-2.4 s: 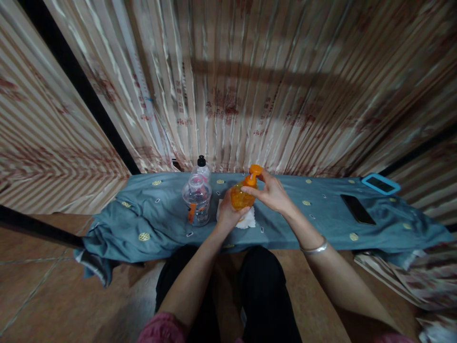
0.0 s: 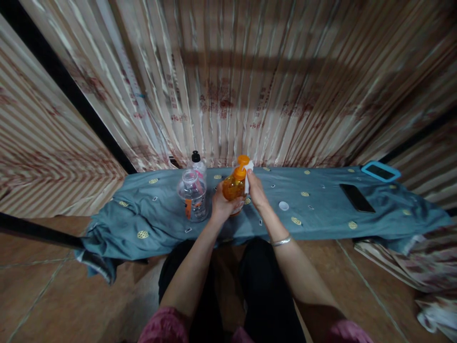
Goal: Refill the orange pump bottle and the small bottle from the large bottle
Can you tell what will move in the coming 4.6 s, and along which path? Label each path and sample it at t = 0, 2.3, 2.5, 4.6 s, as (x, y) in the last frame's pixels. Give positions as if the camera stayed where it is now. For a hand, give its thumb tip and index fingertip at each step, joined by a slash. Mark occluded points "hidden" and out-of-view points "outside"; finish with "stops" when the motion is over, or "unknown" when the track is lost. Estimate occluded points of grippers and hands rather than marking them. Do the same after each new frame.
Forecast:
white tissue: hidden (247, 195) (254, 202) (229, 189)
left hand: (241, 198)/(229, 183) (233, 195)/(230, 184) (234, 198)/(227, 184) (228, 184)/(233, 183)

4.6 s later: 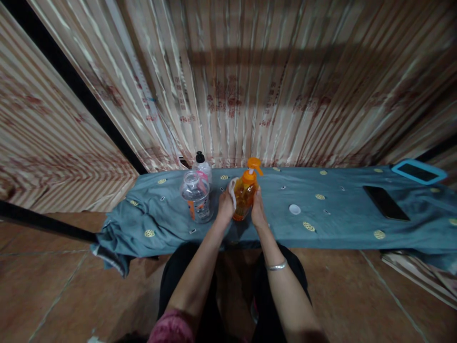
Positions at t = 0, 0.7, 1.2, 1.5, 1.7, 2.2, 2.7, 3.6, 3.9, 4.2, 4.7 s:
orange pump bottle: (245, 190) (251, 188) (256, 187) (257, 187) (259, 187) (252, 190) (248, 181) (247, 185) (248, 187) (243, 194) (244, 186)
white tissue: (233, 191) (232, 199) (232, 204) (236, 210) (235, 205) (238, 186) (250, 174) (241, 188) (244, 180) (242, 180) (234, 193)

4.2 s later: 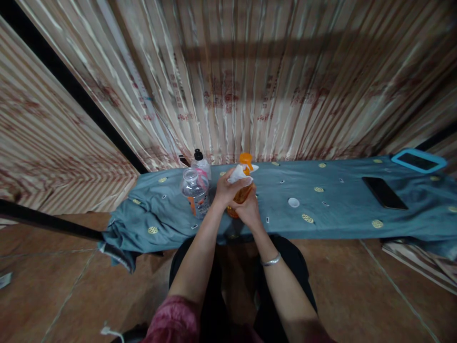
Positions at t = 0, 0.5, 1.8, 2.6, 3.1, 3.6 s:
orange pump bottle: (242, 190) (242, 182) (274, 165) (285, 158) (294, 156) hidden
white tissue: (240, 175) (233, 189) (244, 201) (244, 201) (240, 202) (242, 204)
left hand: (251, 178)/(245, 176) (243, 195)/(235, 185) (239, 190)/(246, 194) (238, 192)/(244, 194) (235, 192)/(243, 196) (236, 194)/(244, 199)
right hand: (232, 191)/(238, 182) (232, 194)/(237, 183) (271, 168)/(278, 164) (282, 160)/(290, 157) (290, 158)/(298, 155) unknown

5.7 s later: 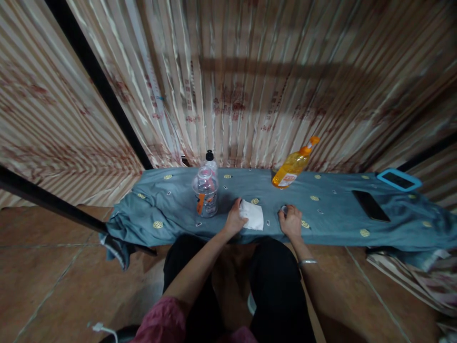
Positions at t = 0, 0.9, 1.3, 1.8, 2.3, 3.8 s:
white tissue: (252, 215) (250, 206) (246, 204) (246, 205) (243, 206) (245, 210)
left hand: (247, 220)/(244, 200) (244, 212)/(233, 194) (243, 216)/(247, 211) (240, 214)/(241, 215) (237, 216)/(238, 217) (216, 204)/(187, 183)
right hand: (278, 208)/(284, 202) (278, 209)/(284, 203) (277, 209)/(284, 203) (264, 205)/(269, 197) (252, 207)/(255, 203) (212, 160)/(216, 152)

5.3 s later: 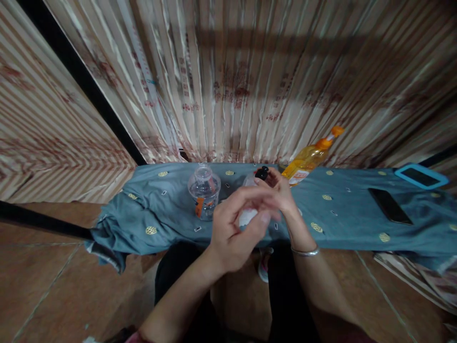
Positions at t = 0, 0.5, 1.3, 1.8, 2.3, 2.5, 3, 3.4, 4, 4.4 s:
small clear bottle with pink label: (252, 184) (250, 189) stops
black bottle cap: (262, 173) (256, 175) (250, 179) (252, 179) stops
left hand: (265, 219)/(265, 195) (264, 198)/(245, 171) (255, 199)/(239, 175) (257, 200)/(242, 175) (257, 202)/(243, 177) (256, 201)/(242, 176) (258, 201)/(243, 176) stops
right hand: (254, 177)/(254, 171) (249, 180)/(250, 173) (243, 183)/(243, 174) (244, 183)/(245, 170) stops

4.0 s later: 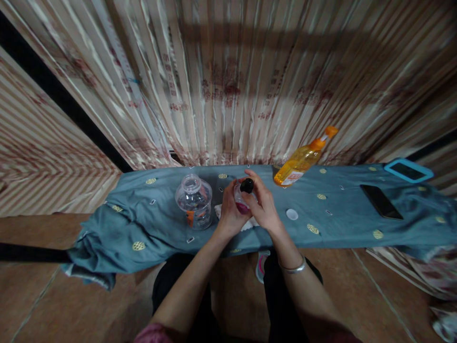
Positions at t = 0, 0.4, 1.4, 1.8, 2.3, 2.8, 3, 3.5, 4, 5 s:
black bottle cap: (247, 186) (247, 185) (294, 210) (309, 219) (305, 219) stops
large clear plastic bottle: (195, 202) (195, 202) (195, 202) (195, 202) (195, 202) (195, 202) (195, 202) (195, 202) (193, 196) (276, 275)
left hand: (255, 206)/(237, 182) (255, 207)/(235, 181) (254, 208)/(236, 181) (255, 208)/(232, 179) (255, 210)/(232, 177) (255, 215)/(228, 182) (255, 227)/(227, 195) (217, 232)/(172, 210) (210, 209)/(187, 195) outside/(289, 285)

